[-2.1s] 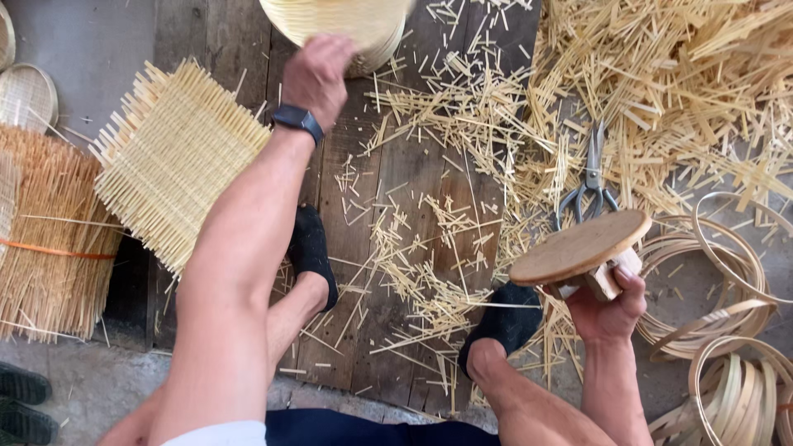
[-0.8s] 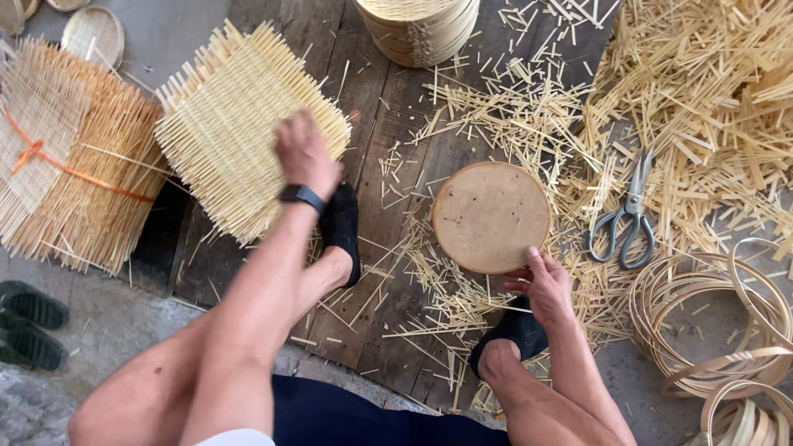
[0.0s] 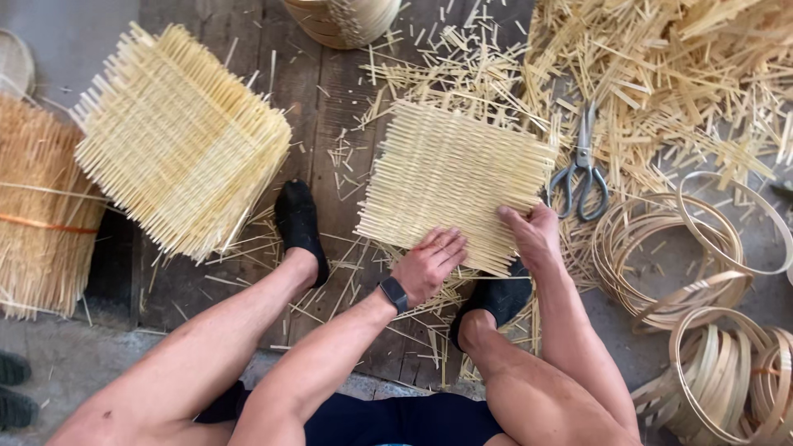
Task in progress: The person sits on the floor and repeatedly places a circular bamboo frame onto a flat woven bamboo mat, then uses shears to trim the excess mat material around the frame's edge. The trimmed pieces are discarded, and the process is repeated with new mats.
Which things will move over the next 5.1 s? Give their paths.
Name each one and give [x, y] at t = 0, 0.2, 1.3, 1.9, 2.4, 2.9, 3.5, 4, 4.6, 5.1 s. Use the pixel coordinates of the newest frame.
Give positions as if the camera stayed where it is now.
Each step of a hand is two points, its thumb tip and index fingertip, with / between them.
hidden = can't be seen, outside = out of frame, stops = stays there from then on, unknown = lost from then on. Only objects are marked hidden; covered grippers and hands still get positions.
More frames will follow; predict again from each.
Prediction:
woven bamboo mat: [455, 186] [463, 185] [454, 182] [454, 182] [454, 182] [454, 182] [454, 182] [454, 182] [467, 168] [472, 166]
bamboo hoop: [735, 223] [735, 223] [626, 161] [485, 214] [446, 178] [448, 178] [453, 179] [453, 183] [462, 183] [467, 180]
left hand: [459, 269]/[472, 247] [417, 202]/[392, 165] [489, 172]/[510, 183] [402, 138]/[394, 168] [391, 165]/[388, 147] [391, 174]/[390, 160] [397, 175]/[393, 162] [398, 177]/[395, 166] [465, 131]/[463, 124] [468, 122]/[467, 114]
right hand: [501, 205]/[503, 196] [498, 204]/[504, 193] [703, 239]/[685, 229] [567, 165]/[573, 205] [508, 189]/[517, 179] [508, 193]/[517, 185] [512, 191]/[522, 183] [504, 199]/[515, 191] [428, 221]/[421, 182] [425, 218]/[419, 185]

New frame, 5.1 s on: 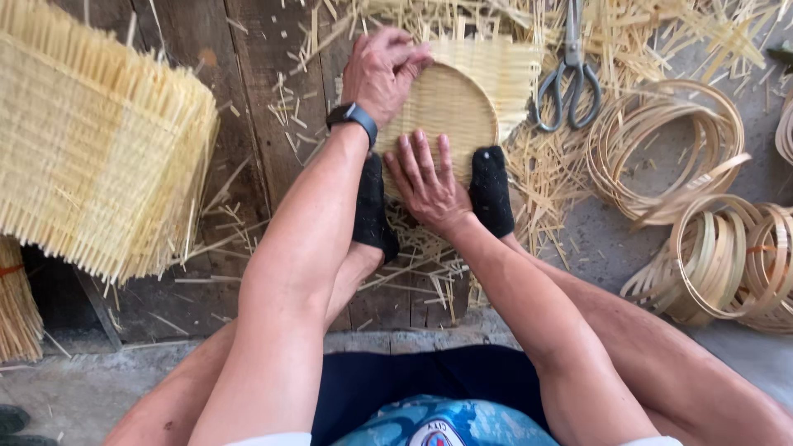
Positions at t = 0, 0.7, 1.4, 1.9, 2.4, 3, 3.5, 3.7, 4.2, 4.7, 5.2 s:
round wooden stool mold: hidden hidden [420, 144] [426, 136] [435, 151] stops
large metal shears: [571, 62] [571, 62] [571, 62] [563, 128] [496, 129] [507, 119] [498, 115] [514, 121] [496, 115] [488, 113] [503, 116]
woven bamboo mat: [441, 111] [425, 129] [424, 147] [427, 139] [436, 153] stops
bamboo hoop: [437, 128] [424, 131] [420, 151] [426, 140] [435, 153] stops
left hand: [427, 58]/[423, 46] [423, 54]/[408, 71] [394, 185]/[410, 183] [452, 163]/[416, 89] [466, 171]/[422, 115] [442, 193]/[458, 127] [472, 159]/[430, 106] [467, 176]/[444, 115] [453, 198]/[464, 140] [465, 183]/[431, 113] [454, 195]/[460, 123]
right hand: [399, 182]/[385, 148] [458, 53]/[460, 89] [556, 142]/[566, 132] [530, 161]/[536, 160] [516, 140]/[537, 126] [513, 139]/[541, 115] [512, 135]/[540, 113] [522, 129]/[541, 116] [515, 131]/[540, 105] [511, 138]/[534, 124] [518, 126]/[534, 111]

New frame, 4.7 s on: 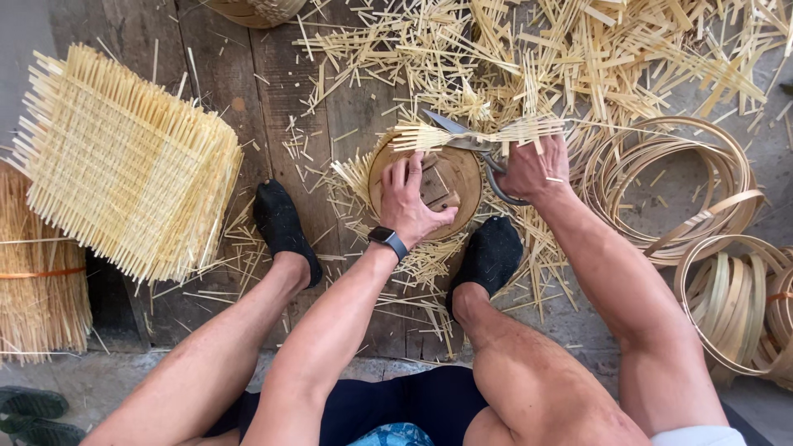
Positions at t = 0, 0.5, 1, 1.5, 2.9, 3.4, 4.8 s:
round wooden stool mold: [425, 186] [421, 184] [420, 188] [424, 189] [419, 207] [419, 207] [412, 173]
large metal shears: [481, 145] [496, 148] [500, 151] [488, 146] [586, 93] [576, 92] [576, 92]
woven bamboo mat: [423, 185] [419, 182] [420, 186] [424, 189] [420, 204] [420, 204] [412, 172]
bamboo hoop: [425, 186] [421, 184] [420, 188] [424, 189] [420, 204] [420, 204] [412, 172]
left hand: [453, 210]/[418, 145] [441, 221]/[442, 155] [459, 203]/[412, 151] [448, 225]/[436, 166] [406, 147]/[395, 138] [433, 151]/[425, 145] [389, 211]/[388, 203]
right hand: [508, 168]/[533, 155] [514, 157]/[533, 142] [516, 159]/[533, 138] [505, 168]/[530, 133] [543, 138]/[561, 129] [469, 181]/[474, 183] [459, 195]/[468, 191]

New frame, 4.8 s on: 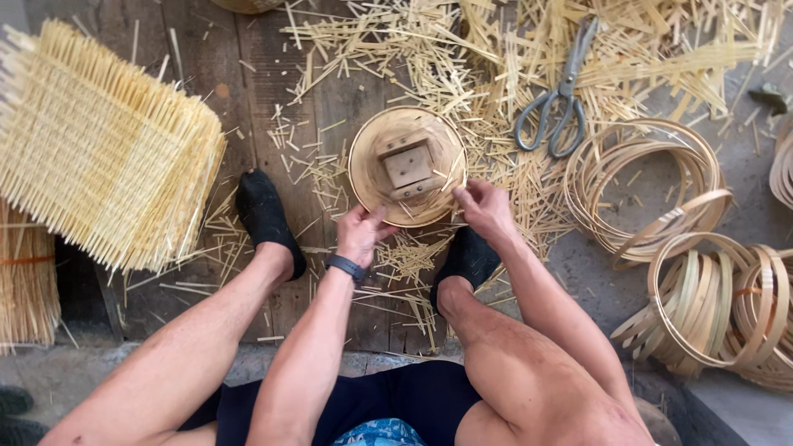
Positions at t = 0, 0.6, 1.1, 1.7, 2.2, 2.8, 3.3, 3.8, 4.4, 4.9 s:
round wooden stool mold: [408, 167] [433, 164] [432, 165] [541, 167] [527, 174] [528, 180] [478, 177] [405, 156] stops
woven bamboo mat: [408, 166] [429, 158] [418, 152] [381, 142] outside outside outside stops
bamboo hoop: [408, 166] [429, 158] [418, 152] [381, 142] outside outside outside stops
woven bamboo mat: [99, 146] [99, 146] [99, 146] [99, 146] [99, 146] [99, 146] [99, 146] [99, 146] [107, 145] [219, 65]
left hand: [383, 206]/[382, 198] [370, 148]/[382, 137] [378, 174]/[380, 151] [403, 150]/[373, 123] [336, 64]/[348, 47] outside [369, 71]/[352, 48] [300, 137]/[270, 102] [169, 195]/[133, 164] [268, 175]/[270, 141]
right hand: [454, 191]/[462, 187] [475, 167]/[502, 146] [424, 181]/[463, 147] [576, 185]/[556, 169] [559, 193]/[555, 169] [561, 195]/[559, 175] [531, 185]/[504, 164] [476, 161]/[460, 163] [483, 184]/[472, 184] [517, 160]/[481, 157]

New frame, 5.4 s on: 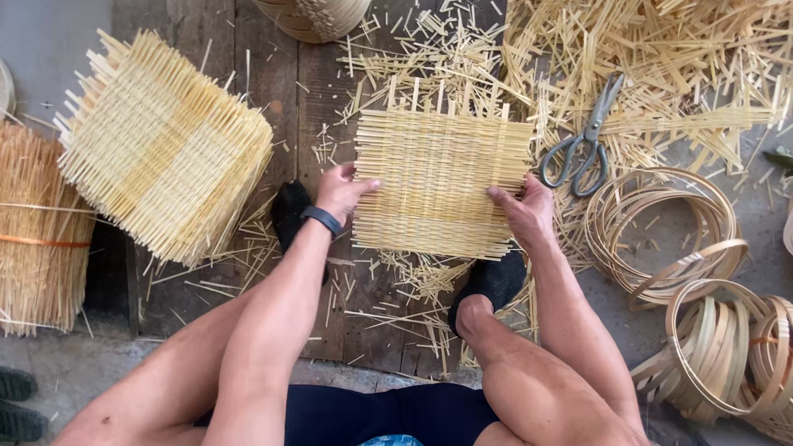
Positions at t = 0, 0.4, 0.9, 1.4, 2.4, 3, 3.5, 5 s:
woven bamboo mat: [440, 182] [440, 174] [448, 164] [448, 164] [448, 164] [448, 164] [448, 164] [452, 170]
bamboo hoop: [690, 270] [690, 270] [783, 279] [746, 140] [445, 163] [444, 172] [449, 168] [451, 168]
left hand: [377, 179]/[360, 163] [385, 167]/[373, 152] [370, 131]/[348, 114] [545, 160]/[573, 167] [371, 140]/[373, 139] [389, 167]/[385, 155] [394, 163]/[388, 153] [453, 101]/[455, 108]
right hand: [490, 192]/[498, 178] [585, 204]/[612, 197] [766, 264]/[765, 271] [749, 274]/[749, 268] [518, 169]/[527, 160] [504, 180]/[513, 170] [506, 177]/[519, 166] [474, 111]/[471, 109]

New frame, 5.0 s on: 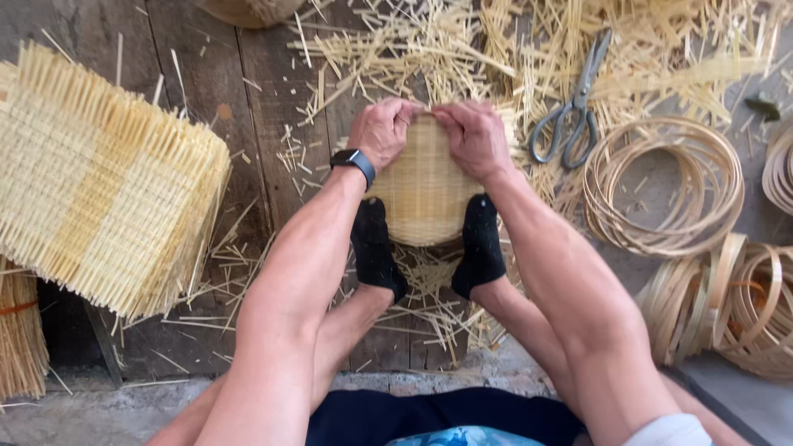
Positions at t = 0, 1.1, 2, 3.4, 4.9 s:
round wooden stool mold: hidden [399, 183] [419, 180] [422, 197] [422, 204]
large metal shears: [579, 103] [579, 103] [532, 187] [493, 160] [474, 158]
woven bamboo mat: [424, 173] [398, 180] [418, 184] [416, 201] [417, 202]
bamboo hoop: [425, 177] [399, 183] [419, 181] [420, 197] [422, 204]
left hand: [414, 101]/[417, 107] [370, 221]/[371, 204] [440, 201]/[417, 147] [438, 229]/[450, 172] [423, 241]/[403, 170]
right hand: [440, 111]/[436, 108] [543, 157]/[551, 151] [511, 203]/[538, 188] [500, 171]/[525, 152] [489, 178]/[513, 147]

